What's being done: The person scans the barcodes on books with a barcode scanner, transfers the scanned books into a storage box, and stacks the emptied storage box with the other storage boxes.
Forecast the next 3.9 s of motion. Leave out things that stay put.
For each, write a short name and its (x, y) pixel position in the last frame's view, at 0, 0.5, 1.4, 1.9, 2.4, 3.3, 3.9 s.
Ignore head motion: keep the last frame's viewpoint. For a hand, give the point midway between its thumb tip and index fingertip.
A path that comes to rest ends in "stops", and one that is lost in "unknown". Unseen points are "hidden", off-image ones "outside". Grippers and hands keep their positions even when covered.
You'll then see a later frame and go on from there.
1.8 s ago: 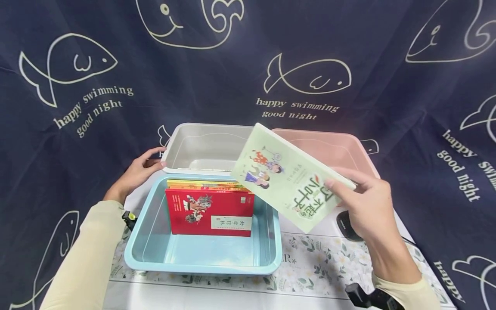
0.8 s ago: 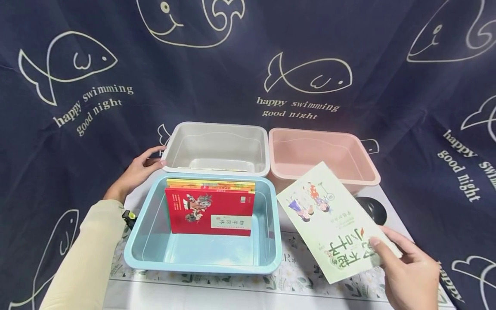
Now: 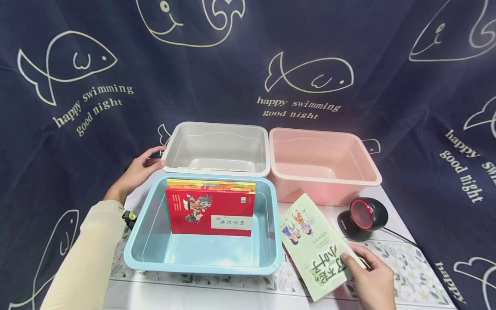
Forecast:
pale green book: (319, 246) (332, 229) (315, 165) (283, 144) (249, 129) (226, 137) (212, 158)
right hand: (348, 249) (371, 232) (360, 162) (323, 135) (284, 117) (253, 125) (233, 148)

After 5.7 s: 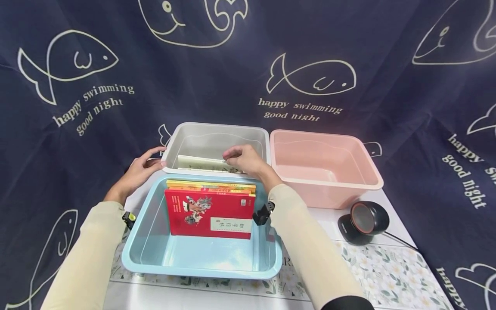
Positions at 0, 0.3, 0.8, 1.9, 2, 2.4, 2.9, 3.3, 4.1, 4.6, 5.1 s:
red book: (211, 214) (211, 214) (211, 214) (209, 217) (209, 217) (209, 218) (209, 219) (208, 219) (208, 219) (217, 197) (239, 171)
right hand: (229, 159) (232, 152) (247, 175) (246, 195) (246, 196) (243, 200) (232, 206) (228, 206) (229, 204) (245, 184) (278, 162)

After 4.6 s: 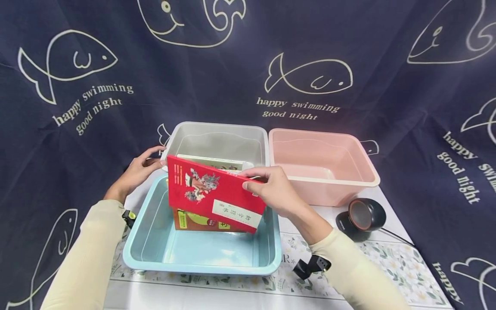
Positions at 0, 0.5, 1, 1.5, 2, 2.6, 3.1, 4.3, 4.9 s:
red book: (216, 195) (238, 169) (278, 159) (312, 176) (335, 205) (329, 240) (322, 253) (341, 179) (300, 142)
right hand: (244, 181) (277, 159) (322, 155) (357, 176) (383, 209) (363, 244) (353, 255) (393, 180) (343, 133)

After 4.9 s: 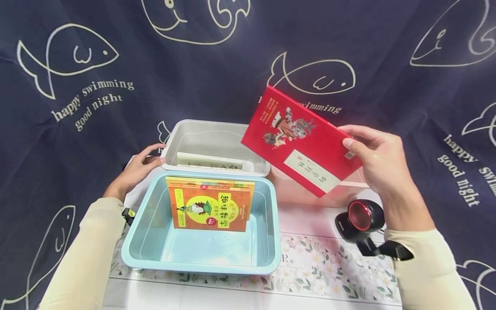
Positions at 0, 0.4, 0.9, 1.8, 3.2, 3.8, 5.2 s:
red book: (302, 141) (273, 122) (244, 111) (225, 140) (207, 164) stops
right hand: (346, 133) (312, 112) (277, 103) (248, 130) (231, 167) (231, 165) (253, 185)

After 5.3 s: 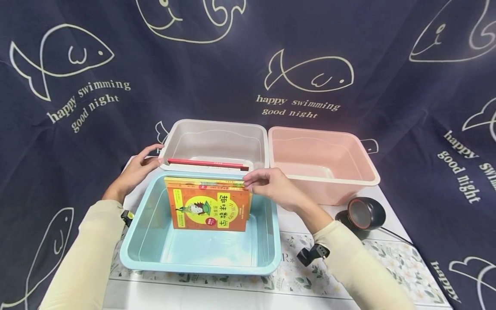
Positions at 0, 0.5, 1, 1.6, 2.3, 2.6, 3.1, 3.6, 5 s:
orange book: (209, 207) (207, 210) (203, 214) (203, 215) (203, 216) (202, 215) (200, 218) (204, 217) (237, 175)
right hand: (250, 187) (247, 189) (240, 194) (230, 198) (224, 201) (222, 202) (223, 202) (228, 199) (275, 163)

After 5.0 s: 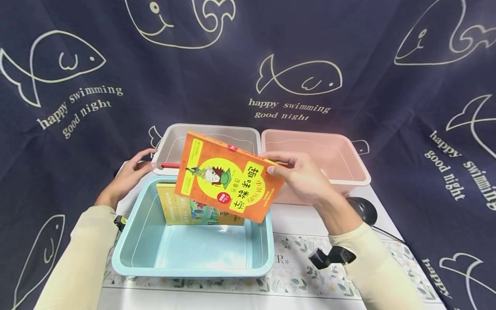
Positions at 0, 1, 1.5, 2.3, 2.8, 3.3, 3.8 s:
orange book: (229, 177) (292, 181) (317, 192) (325, 230) (323, 242) (321, 244) (323, 238)
right hand: (267, 165) (328, 173) (360, 191) (367, 226) (362, 238) (360, 242) (359, 229)

